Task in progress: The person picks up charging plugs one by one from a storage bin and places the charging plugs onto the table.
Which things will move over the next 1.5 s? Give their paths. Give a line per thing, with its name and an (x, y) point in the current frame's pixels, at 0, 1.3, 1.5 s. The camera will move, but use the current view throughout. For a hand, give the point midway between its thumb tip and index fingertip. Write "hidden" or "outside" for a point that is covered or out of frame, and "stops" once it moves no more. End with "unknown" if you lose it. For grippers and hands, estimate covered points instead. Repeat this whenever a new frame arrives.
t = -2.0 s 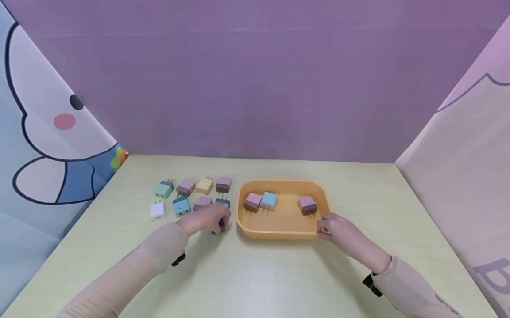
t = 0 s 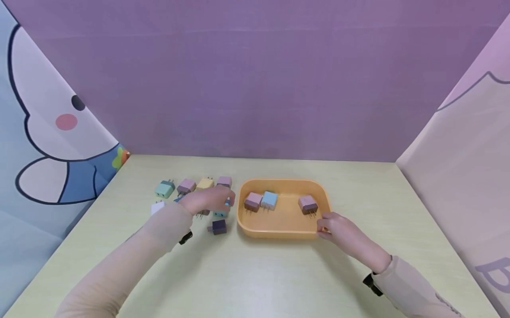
left hand: (229, 208) (259, 192) (263, 191)

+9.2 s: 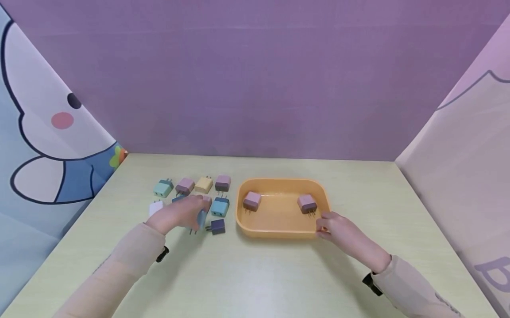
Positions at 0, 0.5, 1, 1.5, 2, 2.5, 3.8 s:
left hand: (201, 221) (200, 225) (199, 227) (199, 227) (200, 227) (211, 217) (270, 192)

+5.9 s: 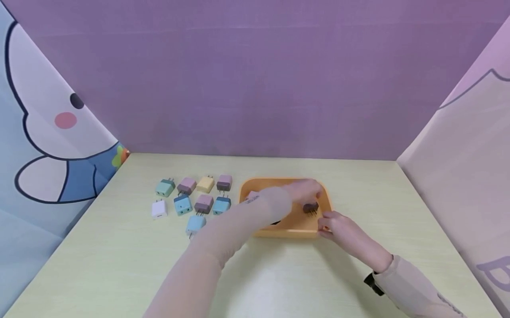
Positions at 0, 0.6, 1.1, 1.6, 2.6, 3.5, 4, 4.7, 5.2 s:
pink and purple charging plug: (310, 206) (310, 207) (310, 206) (309, 207) (299, 207) (291, 204) (281, 203) (268, 201) (255, 199)

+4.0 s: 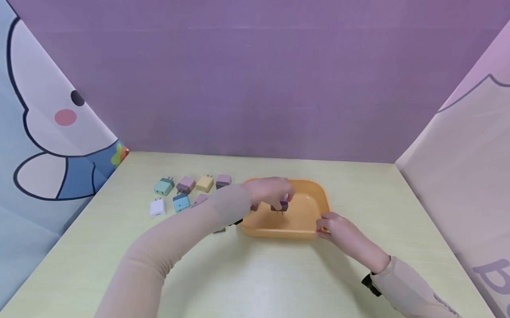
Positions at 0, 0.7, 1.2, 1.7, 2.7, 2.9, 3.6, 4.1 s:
pink and purple charging plug: (280, 203) (267, 201) (254, 199) (240, 196) (212, 196) (205, 197) (189, 203) (183, 210)
left hand: (281, 205) (268, 203) (255, 204) (242, 201) (213, 198) (207, 200) (191, 207) (184, 212)

